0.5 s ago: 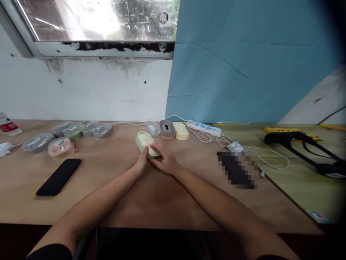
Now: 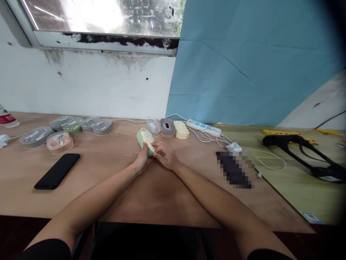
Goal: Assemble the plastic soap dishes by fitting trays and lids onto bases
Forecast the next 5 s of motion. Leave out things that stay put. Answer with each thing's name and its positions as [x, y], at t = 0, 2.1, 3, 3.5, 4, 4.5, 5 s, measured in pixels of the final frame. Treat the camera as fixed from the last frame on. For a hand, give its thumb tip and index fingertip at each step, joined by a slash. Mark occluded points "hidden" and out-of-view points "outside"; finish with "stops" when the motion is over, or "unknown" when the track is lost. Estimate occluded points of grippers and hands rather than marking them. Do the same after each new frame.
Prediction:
green soap dish shell: [144, 142] [169, 123] stops
cream soap dish tray: [148, 140] [182, 125] stops
gray soap dish shell: [103, 128] [103, 128] [118, 135] [143, 146] [150, 141] [164, 138] [167, 136]
clear soap dish lid: [103, 125] [103, 125] [119, 133] [141, 144] [142, 142] [149, 131] [154, 123]
left hand: [145, 141]/[158, 142] [167, 118]/[163, 120] [125, 138]/[119, 131] [142, 145]/[141, 139] [141, 142]/[142, 137] unknown
right hand: [155, 155]/[156, 154] [180, 133]/[182, 129] [180, 133]/[179, 129] [145, 161]/[153, 134] [152, 152]/[154, 135] [165, 153]/[167, 137] [166, 150]/[169, 135]

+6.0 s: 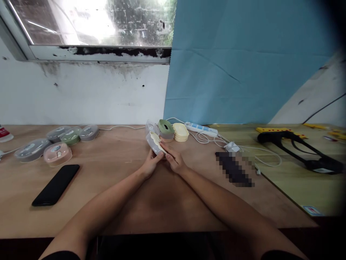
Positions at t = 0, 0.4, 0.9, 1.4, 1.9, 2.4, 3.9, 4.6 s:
gray soap dish shell: [155, 144] [154, 144] [157, 145] [150, 143] [149, 134] [166, 123] stops
cream soap dish tray: [158, 142] [178, 129] [180, 129] stops
green soap dish with clear lid: [71, 136] [71, 136] [71, 136] [71, 136] [71, 136] [71, 136] [77, 132] hidden
left hand: [162, 152]/[161, 144] [160, 150]/[159, 146] [162, 151]/[161, 149] [158, 149]/[153, 142] [152, 146]/[145, 139] [154, 146]/[152, 142] [89, 134]/[78, 128] unknown
right hand: [167, 155]/[161, 143] [181, 144]/[179, 133] [179, 134]/[179, 130] [168, 150]/[167, 138] [161, 145]/[153, 142] [173, 129]/[168, 127] [158, 157]/[154, 157] [157, 157]/[154, 157]

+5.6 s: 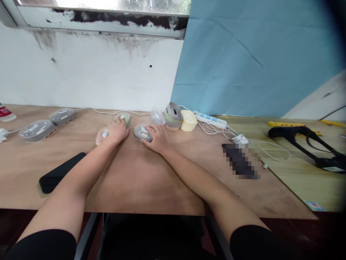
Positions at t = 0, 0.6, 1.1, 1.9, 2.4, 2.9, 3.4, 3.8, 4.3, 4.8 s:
gray soap dish shell: [143, 134] [154, 149] [155, 151] [155, 151] [155, 151] [155, 151] [153, 153] [155, 143] [156, 138] [156, 139]
clear soap dish lid: [143, 131] [154, 145] [171, 139] [161, 117] [158, 112] [158, 115] stops
left hand: [129, 127]/[125, 117] [153, 154]/[153, 138] [163, 152]/[169, 132] [162, 113]/[159, 113] [160, 121]/[155, 117] [161, 121]/[154, 111] [146, 130]/[147, 128] [153, 154]/[146, 132] [155, 153]/[146, 129] [152, 150]/[146, 128]
right hand: [142, 140]/[144, 127] [160, 152]/[159, 137] [180, 129]/[175, 133] [173, 130]/[172, 131] [172, 130]/[171, 132] [170, 132]/[169, 133] [158, 165]/[153, 142] [158, 149]/[158, 136] [164, 139]/[162, 134] [165, 140]/[163, 135]

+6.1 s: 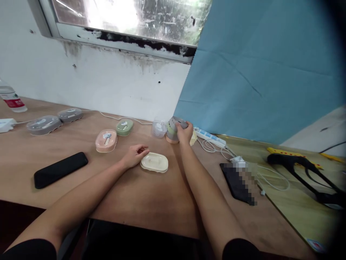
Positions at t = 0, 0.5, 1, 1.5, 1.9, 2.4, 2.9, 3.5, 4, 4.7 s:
cream soap dish tray: [155, 162] [155, 162] [155, 162] [155, 162] [155, 163] [154, 157] [178, 137] [196, 133] [191, 131] [190, 131]
left hand: [149, 151]/[148, 148] [149, 152]/[150, 149] [150, 152]/[150, 150] [150, 152]/[150, 150] [151, 174]/[155, 153] [150, 164]/[151, 151] [147, 152]/[149, 145] [149, 156]/[150, 152] [149, 156]/[150, 153] [129, 136]/[127, 134]
right hand: [178, 124]/[186, 122] [170, 130]/[186, 123] [171, 130]/[186, 121] [170, 131]/[186, 121] [172, 139]/[185, 126] [162, 169]/[159, 159] [187, 145]/[186, 143] [205, 135]/[206, 134] [193, 138]/[198, 135] [194, 139]/[207, 133]

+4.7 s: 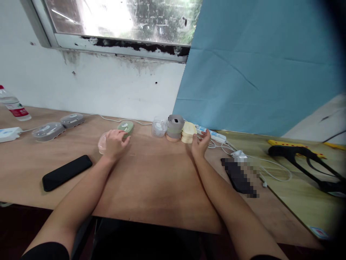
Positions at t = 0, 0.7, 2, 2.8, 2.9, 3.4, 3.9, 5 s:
pink soap dish shell: [106, 143] [135, 151] [158, 152] [160, 153] [160, 153] [163, 147] [160, 146] [156, 148]
clear soap dish lid: [107, 139] [136, 146] [144, 133] [161, 123] stops
cream soap dish tray: hidden hidden [160, 159] [160, 159] [160, 160] [162, 154] [160, 152] [158, 154]
left hand: [130, 137]/[128, 135] [143, 151]/[137, 142] [139, 128]/[143, 133] [160, 117]/[154, 121] [159, 115]/[151, 119] [157, 145]/[162, 148] [152, 141]/[158, 147] [152, 148]/[149, 153]
right hand: [194, 136]/[206, 130] [165, 153]/[168, 138] [168, 151]/[165, 148] [168, 150]/[167, 149] [168, 149]/[167, 149] [169, 144]/[167, 144] [169, 145]/[166, 143] [169, 149]/[169, 149]

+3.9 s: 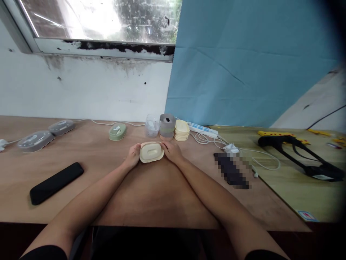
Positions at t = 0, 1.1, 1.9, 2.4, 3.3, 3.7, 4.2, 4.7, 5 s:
pink soap dish shell: [151, 147] [148, 149] [149, 147] [148, 149] [148, 147] [149, 148] [151, 150] [160, 110] [169, 112]
cream soap dish tray: [152, 152] [150, 155] [150, 156] [192, 122] [182, 124] stops
left hand: [142, 142]/[150, 148] [144, 149]/[141, 154] [139, 145]/[137, 154] [143, 146]/[142, 149] [143, 146]/[142, 143] [144, 147]/[142, 144] [139, 146]/[141, 144] [151, 117]/[151, 113] [165, 112]/[162, 114]
right hand: [161, 144]/[159, 143] [162, 148]/[162, 148] [160, 148]/[157, 146] [194, 132]/[198, 128] [190, 128]/[191, 126] [180, 132]/[186, 125] [183, 133]/[184, 127] stops

